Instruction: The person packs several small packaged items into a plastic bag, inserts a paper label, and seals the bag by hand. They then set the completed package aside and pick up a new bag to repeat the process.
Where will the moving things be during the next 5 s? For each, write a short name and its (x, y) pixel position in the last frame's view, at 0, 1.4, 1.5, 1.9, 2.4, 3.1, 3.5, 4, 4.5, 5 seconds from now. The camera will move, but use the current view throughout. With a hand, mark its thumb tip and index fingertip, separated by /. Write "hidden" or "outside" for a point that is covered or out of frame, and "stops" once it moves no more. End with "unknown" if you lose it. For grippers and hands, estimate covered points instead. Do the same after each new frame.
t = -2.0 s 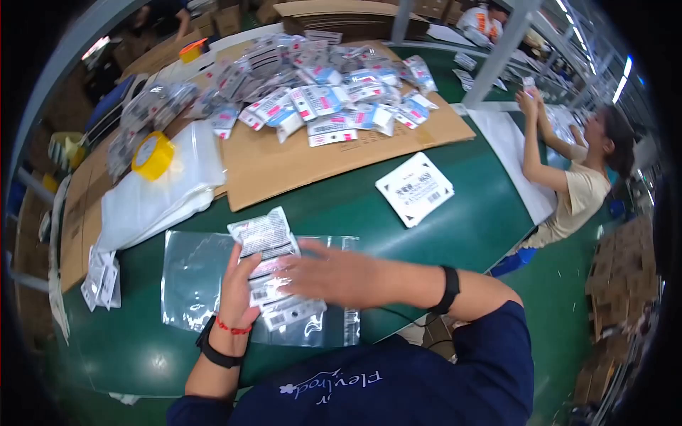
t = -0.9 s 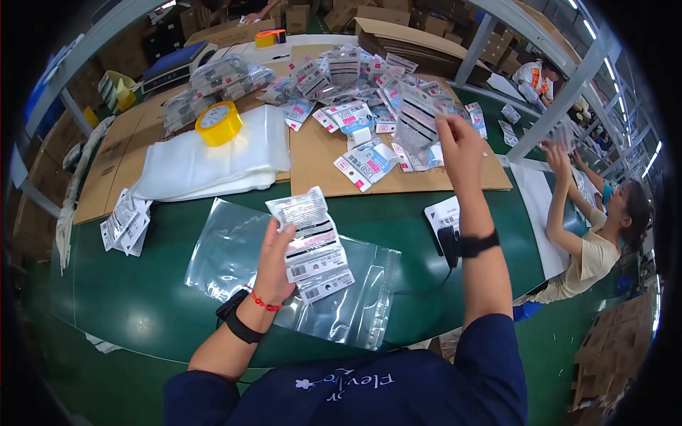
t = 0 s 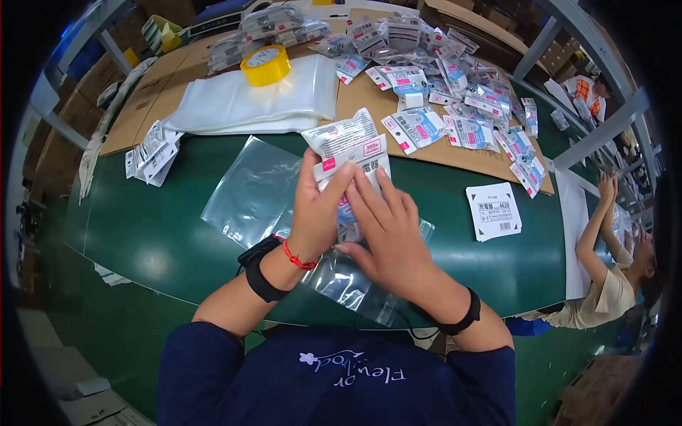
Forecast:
clear plastic bag: (288, 218) (305, 225) (303, 227) (299, 219) (305, 211) (302, 207) (287, 210) (307, 201) (311, 206) (322, 203)
stack of USB charger packets: (350, 170) (427, 257) (426, 253) (412, 265) (405, 254) (388, 251) (376, 246) (373, 231) (369, 223) (368, 222)
left hand: (349, 165)/(342, 139) (372, 241)/(369, 235) (372, 246)/(370, 240) (364, 239)/(362, 232) (371, 251)/(372, 245) (381, 272)/(386, 264) (385, 281)/(391, 271) (388, 290)/(400, 278) (405, 292)/(404, 277) (409, 272)/(414, 274)
right hand: (358, 230)/(364, 174) (429, 261)/(425, 237) (434, 247)/(430, 226) (417, 263)/(415, 241) (403, 255)/(399, 236) (394, 251)/(388, 234) (387, 248)/(379, 223) (383, 237)/(378, 216) (379, 209)/(376, 195) (370, 206)/(364, 197)

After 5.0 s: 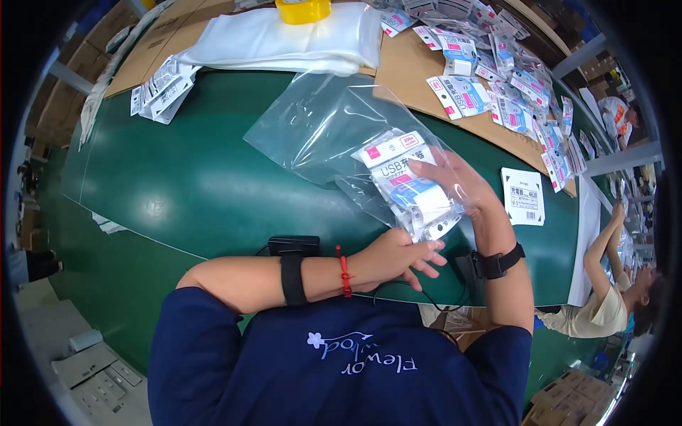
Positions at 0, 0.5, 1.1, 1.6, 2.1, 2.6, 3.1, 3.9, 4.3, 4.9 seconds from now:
clear plastic bag: (357, 154) (388, 182) (380, 186) (404, 178) (427, 191) (427, 191) (427, 191) (427, 191) (422, 193) (424, 186)
stack of USB charger packets: (408, 183) (364, 153) (322, 130) (314, 132) (320, 137) stops
stack of USB charger packets: hidden hidden hidden (461, 95) (426, 87) (369, 124) (401, 146) (468, 217) (516, 227) (475, 256)
left hand: (438, 244)/(439, 246) (449, 292)/(446, 301) (427, 334)/(416, 322) (370, 136)/(375, 136) (401, 154)/(387, 115) (372, 132)/(376, 123) (396, 146)/(388, 118) (464, 205)/(461, 188) (455, 235)/(450, 226) (454, 241)/(456, 237)
right hand: (411, 166)/(400, 155) (398, 155)/(404, 136) (365, 161)/(372, 130) (507, 152)/(508, 157) (441, 157)/(429, 118) (462, 78)/(462, 52) (477, 93)/(470, 75) (489, 207)/(505, 169) (543, 214)/(538, 199) (479, 232)/(475, 214)

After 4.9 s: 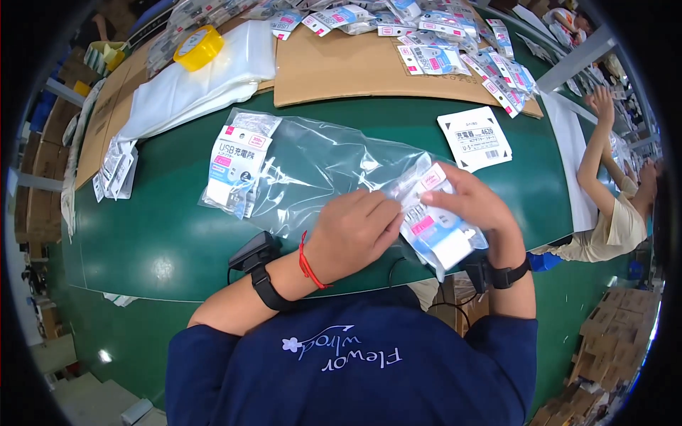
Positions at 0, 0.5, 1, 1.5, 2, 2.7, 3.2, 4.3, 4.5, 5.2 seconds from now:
clear plastic bag: (314, 176) (311, 180) (299, 182) (303, 192) (291, 193) (303, 208) (315, 193) (319, 200) stops
stack of USB charger packets: (435, 218) (427, 234) (404, 208) (311, 179) (290, 173) (240, 155) (233, 144) (222, 162) stops
stack of USB charger packets: hidden hidden hidden hidden hidden hidden (425, 53) (294, 131) (217, 119) (310, 95)
left hand: (396, 213)/(394, 209) (398, 222)/(395, 217) (396, 248)/(401, 238) (418, 283)/(419, 272) (412, 288)/(416, 274) (331, 193)/(331, 150) (265, 170)/(259, 127) (265, 126)/(282, 113) (198, 115)/(217, 97) (279, 93)/(306, 74)
right hand: (426, 193)/(419, 175) (407, 219)/(397, 198) (391, 196)/(376, 171) (303, 161)/(300, 150) (322, 161)/(313, 164) (316, 176)/(308, 174) (444, 156)/(436, 158) (343, 30)/(338, 18) outside (307, 97)/(289, 39)

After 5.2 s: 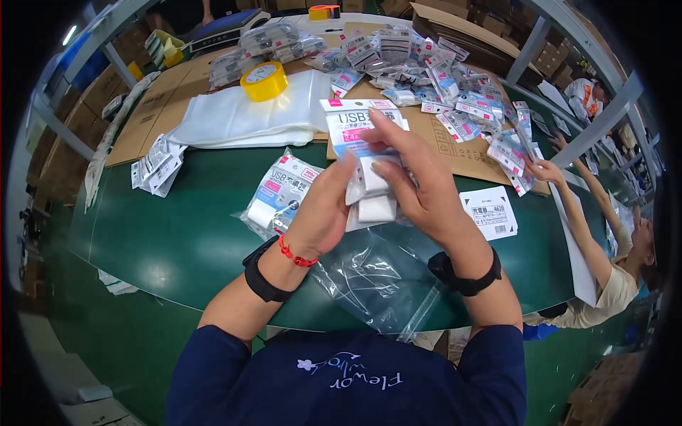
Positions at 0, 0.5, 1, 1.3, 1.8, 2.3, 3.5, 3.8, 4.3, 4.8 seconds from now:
clear plastic bag: (352, 256) (352, 256) (352, 256) (352, 256) (352, 256) (352, 256) (343, 236) (346, 234) (345, 233) (338, 237)
stack of USB charger packets: (365, 158) (375, 138) (299, 209) (294, 208) (284, 213) (338, 183) (514, 261) (466, 303) (424, 277) (388, 267)
left hand: (354, 154)/(373, 141) (356, 178)/(348, 144) (264, 179)/(289, 155) (255, 178)/(276, 153) (240, 178)/(266, 154) (306, 134)/(336, 122) (410, 299)/(401, 289) (400, 286)/(393, 281) (405, 292)/(406, 287) (412, 328)/(413, 333)
right hand: (377, 164)/(376, 113) (399, 172)/(389, 150) (471, 149)/(482, 131) (435, 148)/(440, 133) (463, 170)/(455, 149) (422, 197)/(412, 161) (529, 256)/(523, 240) (480, 298)/(471, 277) (426, 266)/(415, 258) (395, 251)/(386, 244)

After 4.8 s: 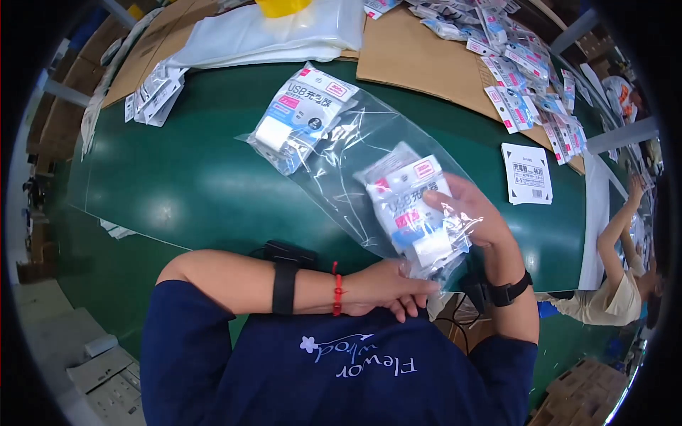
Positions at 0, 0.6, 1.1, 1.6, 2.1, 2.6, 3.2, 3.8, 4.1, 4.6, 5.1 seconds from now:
clear plastic bag: (357, 170) (360, 174) (350, 172) (366, 182) (354, 170) (345, 170) (343, 174) (371, 181) (377, 184) stops
stack of USB charger packets: (416, 211) (379, 185) (352, 165) (360, 156) (350, 160) (342, 165) (344, 170) (357, 153) (370, 161) stops
stack of USB charger packets: hidden hidden hidden hidden hidden hidden hidden (512, 103) (515, 109) (326, 89) (327, 108)
left hand: (435, 286)/(432, 290) (429, 294)/(426, 308) (411, 273)/(409, 256) (367, 192)/(369, 142) (253, 93)/(275, 99) (243, 91)/(276, 100) (322, 157)/(321, 115) (367, 192)/(377, 143) (399, 172)/(402, 110) (322, 108)/(326, 85) (312, 125)/(318, 108)
right hand: (427, 194)/(415, 184) (409, 198)/(403, 182) (396, 195)/(395, 184) (399, 191)/(395, 164) (370, 188)/(355, 164) (328, 177)/(312, 150) (386, 219)/(366, 189) (499, 183)/(491, 180) (500, 131)/(501, 103) (476, 65)/(490, 52) (475, 67)/(462, 45)

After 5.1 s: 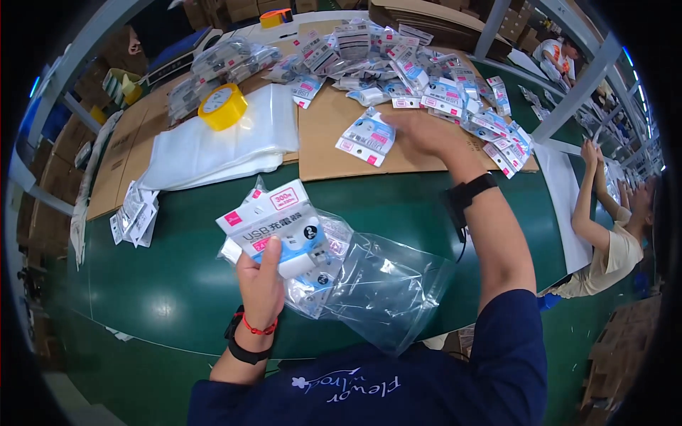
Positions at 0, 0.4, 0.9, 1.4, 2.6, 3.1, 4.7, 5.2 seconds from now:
clear plastic bag: (341, 272) (341, 272) (341, 272) (341, 272) (339, 277) (315, 268) (312, 280) (333, 284)
stack of USB charger packets: (277, 229) (290, 240) (320, 246) (411, 252) (431, 318) (374, 279) (311, 264) (317, 266)
left hand: (270, 244)/(271, 225) (280, 249)/(280, 230) (312, 248)/(287, 200) (399, 266)/(389, 239) (391, 304)/(387, 301) (399, 329)/(409, 314) (397, 342)/(400, 298) (329, 295)/(316, 247)
right hand: (400, 124)/(382, 108) (392, 140)/(378, 125) (407, 170)/(399, 145) (432, 242)/(436, 194) (429, 301)/(418, 284) (375, 267)/(362, 252) (358, 277)/(346, 262) (445, 376)/(414, 369)

